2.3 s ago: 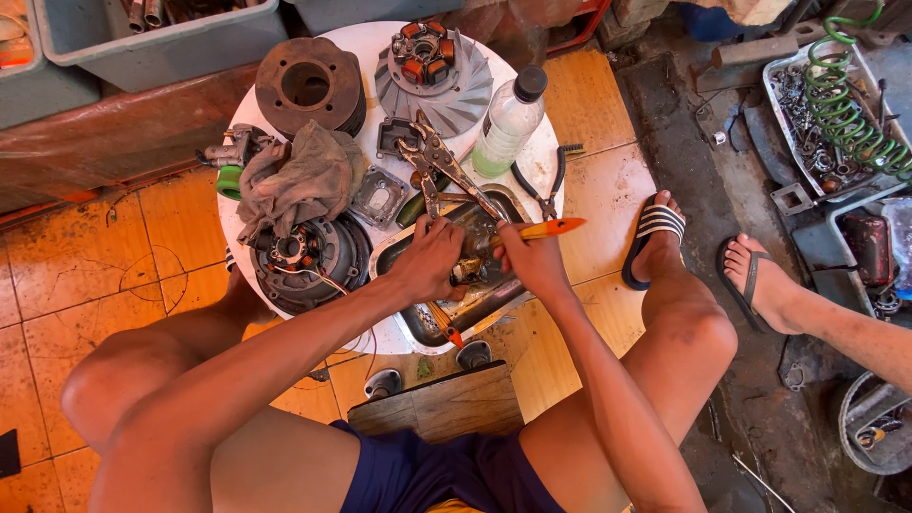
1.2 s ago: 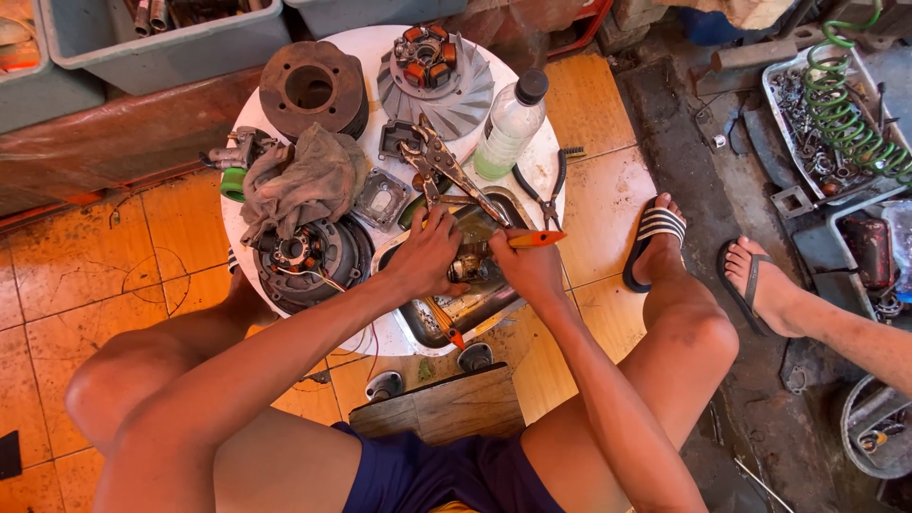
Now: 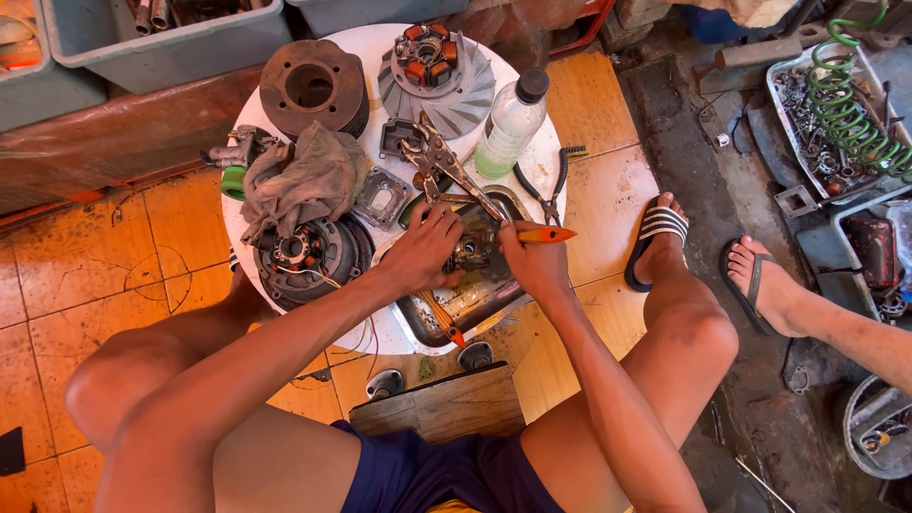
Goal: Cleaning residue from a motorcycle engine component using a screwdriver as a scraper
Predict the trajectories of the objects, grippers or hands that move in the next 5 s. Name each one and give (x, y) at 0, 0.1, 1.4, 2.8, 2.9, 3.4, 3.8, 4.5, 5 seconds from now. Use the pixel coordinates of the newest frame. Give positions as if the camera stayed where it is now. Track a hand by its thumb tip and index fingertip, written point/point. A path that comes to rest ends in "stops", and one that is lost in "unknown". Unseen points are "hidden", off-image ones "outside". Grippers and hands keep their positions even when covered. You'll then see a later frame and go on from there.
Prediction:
left hand: (460, 273)/(460, 234) (460, 274)/(459, 234) (468, 284)/(455, 253) (472, 277)/(463, 241) (472, 274)/(466, 241) (474, 292)/(464, 252) stops
right hand: (503, 228)/(499, 237) (499, 236)/(496, 243) (504, 227)/(504, 248) (505, 237)/(504, 255) (502, 235)/(502, 254) (509, 231)/(510, 248) (503, 244)/(502, 261) (509, 251)/(525, 270) (500, 241)/(501, 255)

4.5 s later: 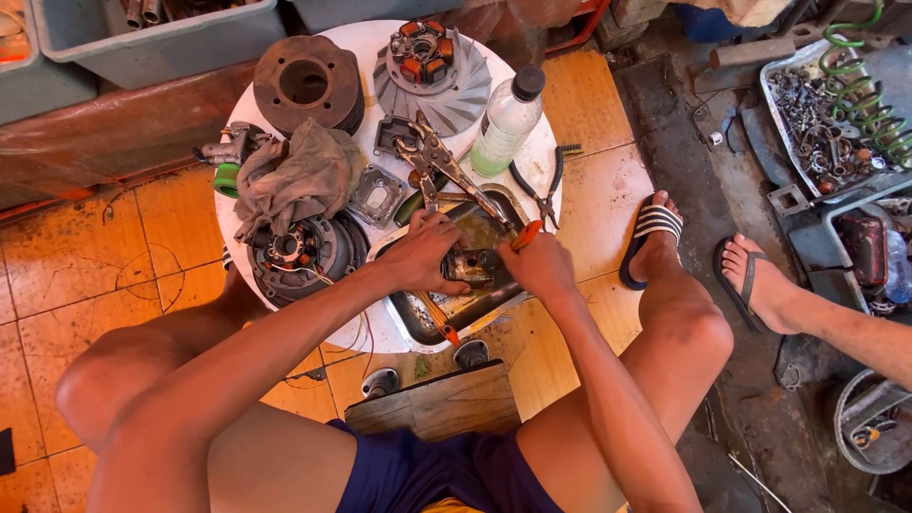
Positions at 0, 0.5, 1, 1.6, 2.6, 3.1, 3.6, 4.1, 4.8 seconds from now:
orange-handled paintbrush: (517, 242) (511, 238) (520, 241) (516, 236) (512, 237) (527, 232) (530, 228) (524, 242) (498, 266)
right hand: (506, 249)/(521, 269) (497, 240)/(498, 254) (507, 243)/(525, 261) (504, 233)/(506, 249) (496, 239)/(504, 259) (504, 233)/(500, 253) (507, 225)/(502, 245) (511, 239)/(522, 263) (487, 271)/(471, 255)

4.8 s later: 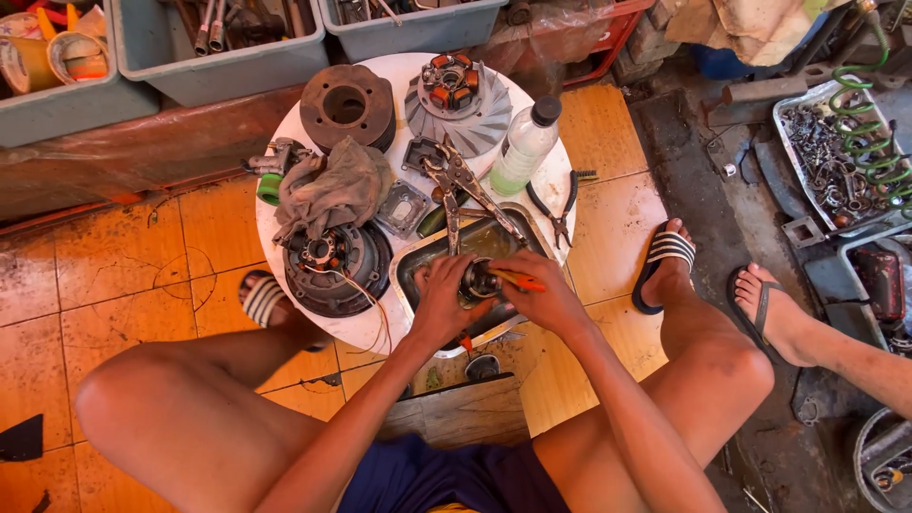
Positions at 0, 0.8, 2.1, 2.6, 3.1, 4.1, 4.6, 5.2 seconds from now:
orange-handled paintbrush: (513, 279) (548, 279) (514, 280) (509, 279) (546, 266) (502, 283) (501, 284) (505, 270)
right hand: (502, 284)/(488, 268) (530, 277)/(529, 271) (497, 277)/(494, 272) (490, 278)/(491, 274) (531, 265)/(527, 264) (483, 285)/(479, 283) (485, 287)/(482, 288) (485, 273)/(483, 270)

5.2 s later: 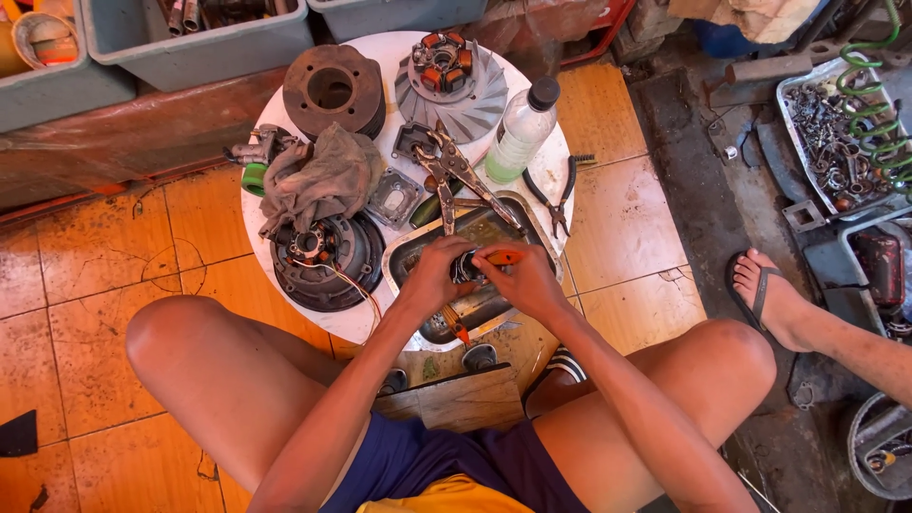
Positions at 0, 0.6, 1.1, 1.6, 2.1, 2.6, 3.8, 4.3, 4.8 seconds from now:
orange-handled paintbrush: (497, 258) (495, 259) (496, 262) (492, 252) (497, 255) (557, 226) (504, 261) stops
left hand: (478, 289)/(477, 249) (477, 290)/(479, 249) (475, 285)/(478, 244) (472, 286)/(475, 248) (478, 282)/(475, 248) (482, 283)/(471, 251) (498, 288)/(481, 236) (495, 290)/(479, 241) (488, 292)/(464, 253)
right hand: (477, 262)/(475, 259) (476, 260)/(473, 258) (477, 264)/(477, 260) (474, 252)/(483, 255) (484, 257)/(489, 259) (542, 217)/(540, 222) (487, 259)/(483, 253) (490, 250)/(490, 240) (480, 255)/(479, 246)

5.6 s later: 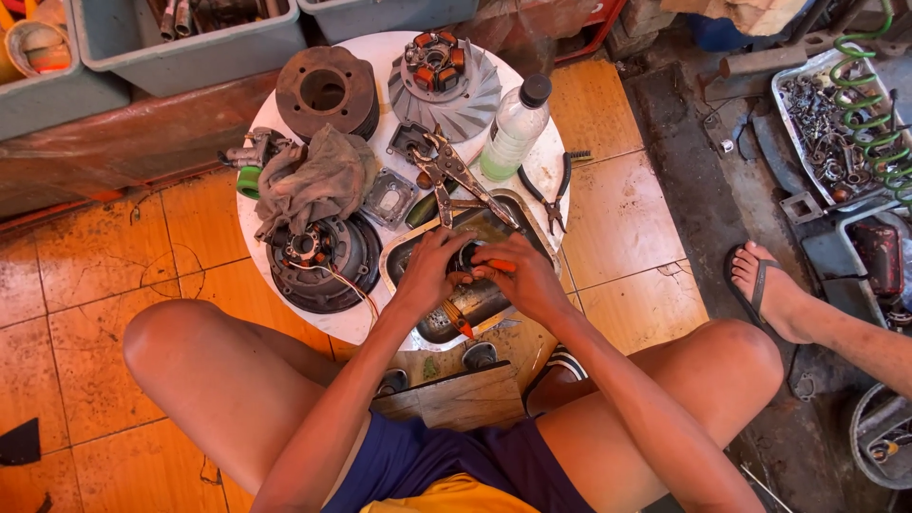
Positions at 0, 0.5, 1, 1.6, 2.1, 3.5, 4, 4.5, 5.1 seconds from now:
orange-handled paintbrush: (497, 264) (500, 260) (500, 262) (510, 245) (502, 259) (499, 261) (505, 246) (501, 247) (558, 217)
left hand: (476, 280)/(473, 234) (473, 279)/(468, 237) (476, 278)/(467, 239) (480, 278)/(467, 243) (482, 278)/(471, 252) (474, 271)/(471, 237) (476, 271)/(472, 239) (478, 269)/(472, 239) (488, 281)/(482, 272)
right hand: (475, 264)/(471, 255) (473, 259)/(471, 253) (474, 266)/(473, 258) (487, 247)/(490, 247) (485, 259)/(480, 254) (477, 256)/(474, 247) (487, 251)/(491, 255) (483, 247)/(497, 263) (543, 210)/(542, 221)

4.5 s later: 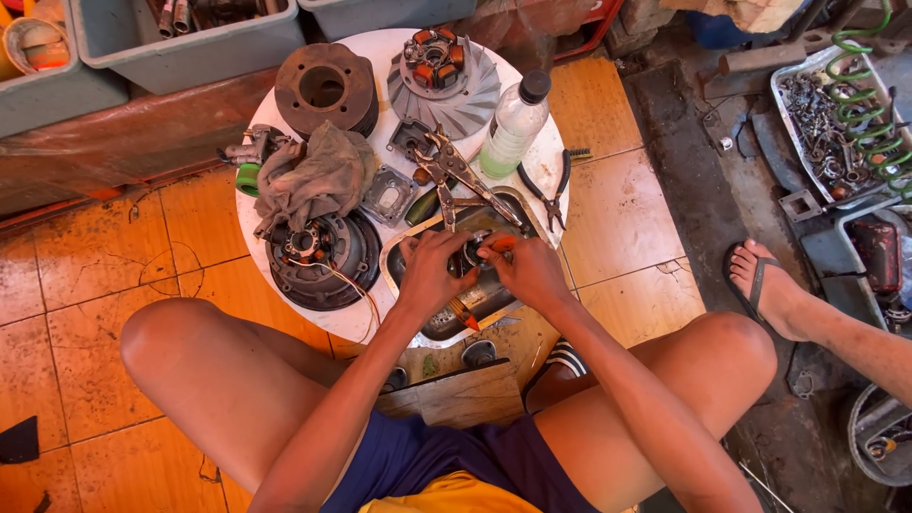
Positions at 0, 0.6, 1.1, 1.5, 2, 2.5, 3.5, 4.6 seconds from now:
orange-handled paintbrush: (500, 245) (557, 215) (515, 250) (512, 274) (519, 279) (517, 269) (502, 257) (517, 249)
left hand: (477, 268)/(471, 237) (487, 279)/(481, 270) (486, 279)/(481, 227) (484, 277)/(477, 228) (492, 280)/(482, 226) (494, 277)/(489, 217) (499, 277)/(481, 231) (488, 267)/(471, 224)
right hand: (482, 245)/(497, 261) (542, 208)/(541, 219) (492, 248)/(491, 251) (489, 269)/(480, 262) (494, 269)/(484, 262) (492, 262)/(486, 253) (482, 252)/(482, 241) (492, 245)/(487, 237)

